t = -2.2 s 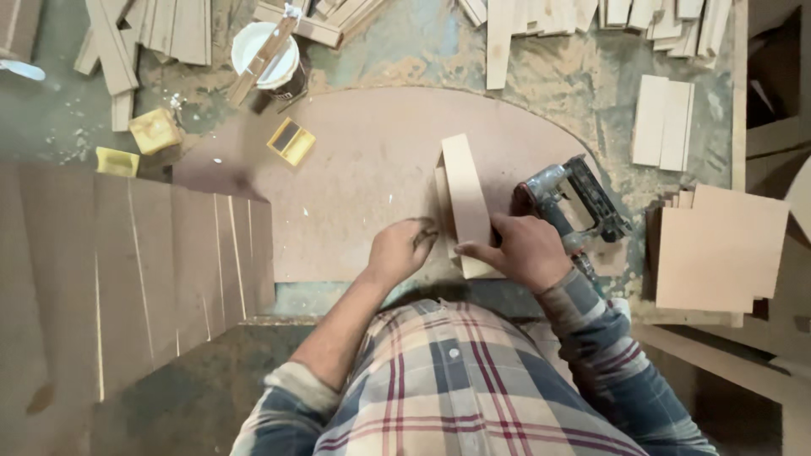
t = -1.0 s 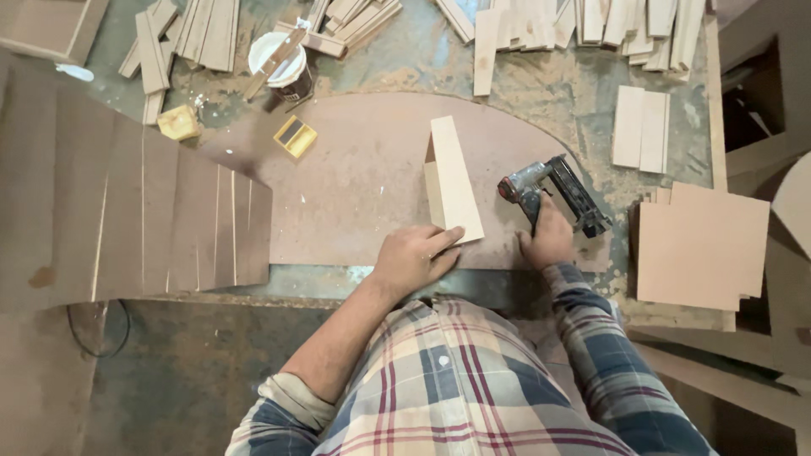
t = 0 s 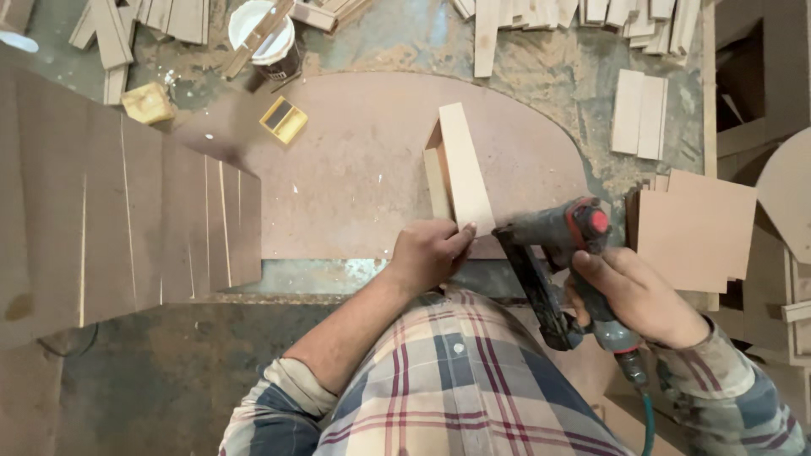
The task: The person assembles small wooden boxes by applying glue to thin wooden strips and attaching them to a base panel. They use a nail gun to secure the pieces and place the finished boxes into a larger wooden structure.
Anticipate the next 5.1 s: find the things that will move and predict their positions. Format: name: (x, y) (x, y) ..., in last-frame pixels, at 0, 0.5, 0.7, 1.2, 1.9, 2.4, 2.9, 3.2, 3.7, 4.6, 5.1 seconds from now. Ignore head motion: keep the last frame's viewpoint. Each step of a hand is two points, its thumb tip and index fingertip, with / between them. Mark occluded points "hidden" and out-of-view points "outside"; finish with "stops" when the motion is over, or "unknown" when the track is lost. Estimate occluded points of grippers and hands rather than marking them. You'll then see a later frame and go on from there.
small shallow wooden box: (457, 172) (451, 175) (451, 172) (451, 173) (456, 172) (451, 174) (455, 169) (454, 169) (429, 174) (416, 176) (414, 177)
pneumatic nail gun: (565, 266) (551, 268) (554, 268) (556, 268) (549, 270) (553, 268) (545, 267) (547, 266) (570, 218) (539, 210) (539, 210)
left hand: (470, 238)/(473, 231) (473, 238)/(468, 240) (472, 241)/(473, 234) (473, 239)/(472, 233) (469, 244)/(480, 227) (459, 243)/(470, 223) (463, 239)/(475, 220) (463, 238)/(474, 221) (442, 251)/(433, 229) (406, 231)/(398, 222) (436, 246)/(443, 228)
right hand: (579, 252)/(578, 299) (560, 252)/(563, 297) (562, 252)/(566, 293) (565, 252)/(568, 296) (560, 256)/(566, 302) (567, 256)/(568, 297) (553, 254)/(561, 296) (554, 254)/(560, 292) (561, 209)/(582, 216) (451, 240)/(446, 219) (477, 229)/(469, 208)

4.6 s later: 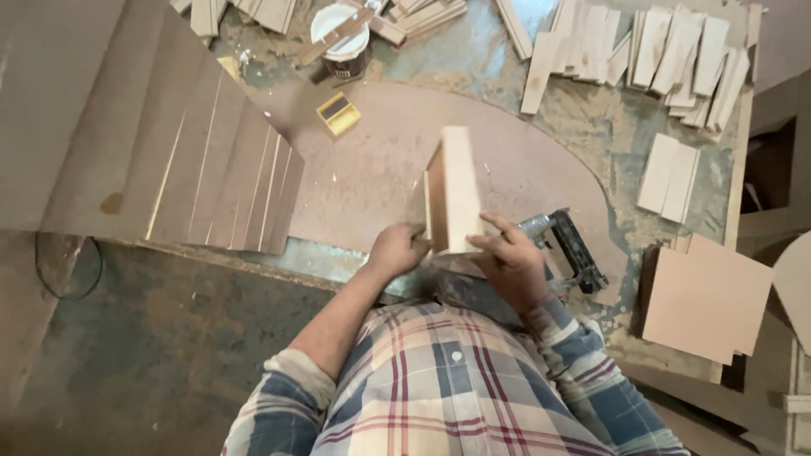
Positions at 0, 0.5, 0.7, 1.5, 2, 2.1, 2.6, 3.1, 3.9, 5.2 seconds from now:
pneumatic nail gun: (560, 252) (560, 252) (561, 258) (557, 287) (539, 290) (539, 290) (545, 293) (541, 292) (540, 293) (535, 291)
left hand: (428, 243)/(423, 233) (456, 260)/(467, 244) (457, 261)/(461, 246) (459, 261)/(457, 252) (464, 263)/(460, 255) (464, 264)/(459, 258) (462, 265)/(470, 252) (460, 264)/(468, 250) (467, 274)/(475, 248) (469, 271)/(479, 246)
right hand: (471, 259)/(472, 237) (497, 256)/(495, 234) (527, 271)/(564, 244) (581, 277)/(572, 316) (550, 277)/(560, 325) (552, 281)/(562, 323) (560, 282)/(569, 326) (554, 282)/(563, 326) (554, 282)/(559, 312) (545, 283)/(562, 324)

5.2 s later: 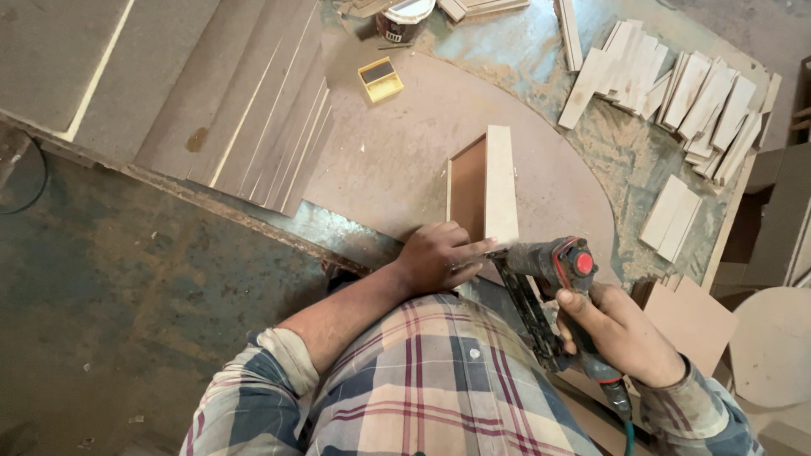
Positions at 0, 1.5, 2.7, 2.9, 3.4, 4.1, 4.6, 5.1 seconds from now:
small shallow wooden box: (483, 189) (502, 196) (482, 167) (484, 166) (488, 164) (493, 162) (492, 160) (502, 163)
pneumatic nail gun: (554, 296) (565, 278) (556, 265) (556, 265) (556, 265) (556, 265) (556, 265) (548, 268)
left hand: (475, 267)/(493, 244) (481, 218)/(513, 182) (464, 229)/(470, 201) (461, 228)/(468, 204) (457, 231)/(473, 216) (466, 229)/(478, 212) (468, 225)/(470, 217) (483, 228)/(480, 214)
right hand: (561, 291)/(566, 331) (513, 278)/(539, 260) (476, 235)/(494, 215) (475, 235)/(496, 207) (478, 237)/(482, 213) (490, 235)/(486, 212) (482, 233)/(481, 211) (509, 278)/(549, 258)

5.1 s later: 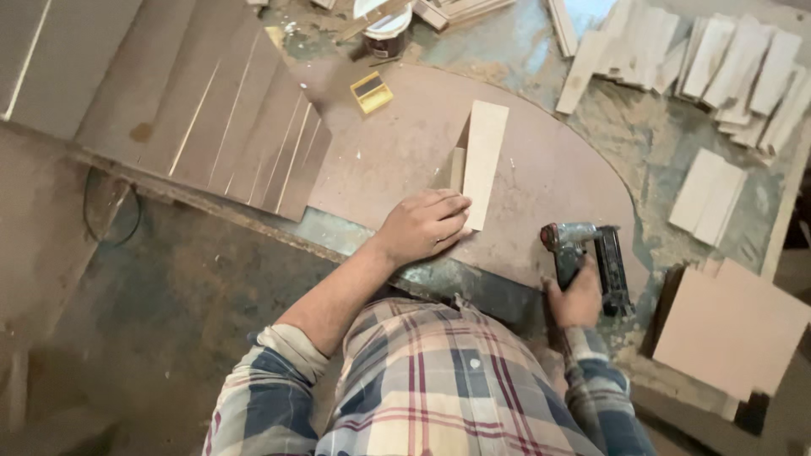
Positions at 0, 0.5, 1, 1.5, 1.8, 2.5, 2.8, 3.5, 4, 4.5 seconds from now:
small shallow wooden box: (476, 166) (460, 169) (463, 172) (463, 170) (464, 167) (461, 166) (462, 166) (424, 157) (448, 186) (471, 181)
pneumatic nail gun: (585, 263) (532, 300) (506, 286) (500, 280) (502, 278) (505, 281) (510, 284) (550, 258) (544, 250) (544, 250)
left hand: (468, 234)/(462, 220) (449, 235)/(456, 222) (451, 248)/(467, 218) (452, 246)/(465, 217) (452, 245)/(467, 217) (448, 237)/(464, 215) (448, 233)/(462, 213) (435, 215)/(399, 157) (404, 215)/(417, 211) (440, 245)/(441, 223)
right hand: (547, 278)/(590, 252) (549, 282)/(539, 300) (543, 284)/(514, 325) (532, 274)/(508, 316) (533, 276)/(511, 316) (542, 278)/(516, 319) (548, 280)/(523, 317) (545, 265)/(577, 265) (493, 248)/(501, 225) (463, 249)/(467, 236)

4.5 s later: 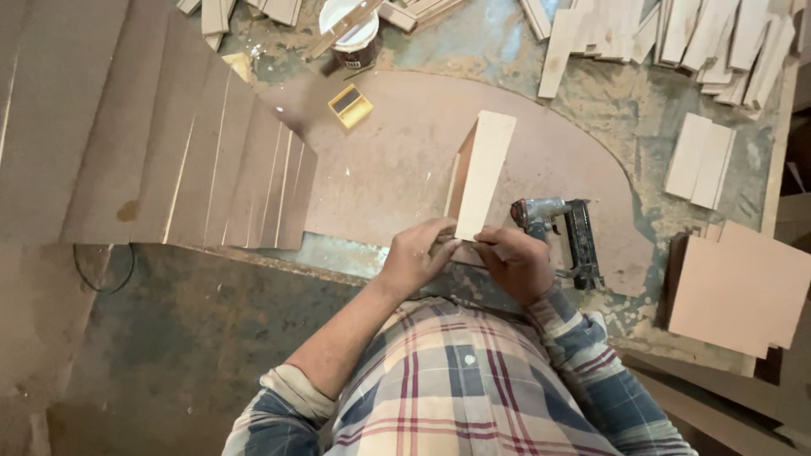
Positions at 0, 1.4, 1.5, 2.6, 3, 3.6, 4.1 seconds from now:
pneumatic nail gun: (559, 237) (559, 237) (562, 241) (561, 297) (541, 292) (541, 291) (532, 292)
left hand: (456, 244)/(454, 222) (465, 266)/(466, 258) (475, 263)/(468, 256) (475, 259)/(474, 257) (476, 262)/(475, 259) (480, 259)/(482, 255) (480, 253)/(486, 242)
right hand: (480, 245)/(482, 232) (518, 252)/(530, 234) (525, 253)/(551, 233) (603, 292)/(585, 343) (580, 281)/(572, 335) (584, 280)/(570, 326) (579, 278)/(569, 333)

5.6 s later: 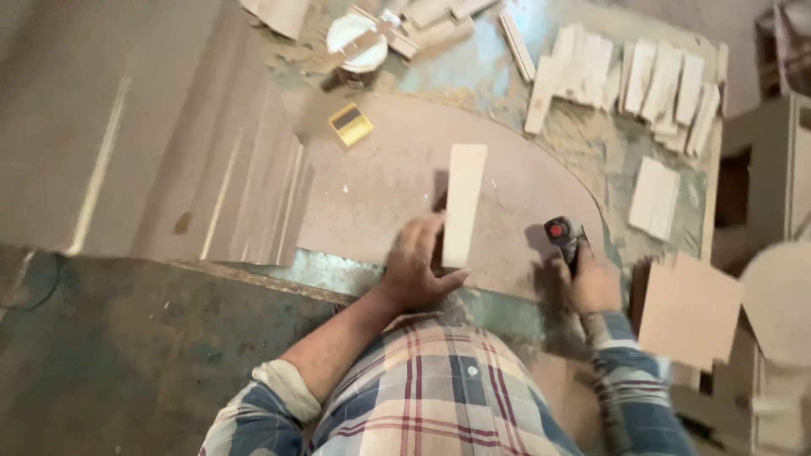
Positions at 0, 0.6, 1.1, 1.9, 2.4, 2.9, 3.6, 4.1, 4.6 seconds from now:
small shallow wooden box: (461, 205) (439, 183) outside outside outside outside hidden hidden hidden
pneumatic nail gun: (566, 248) hidden hidden hidden hidden (507, 242) stops
left hand: (458, 270)/(440, 218) (385, 244)/(387, 202) unknown
right hand: (557, 266)/(583, 243) (459, 221)/(458, 171) unknown

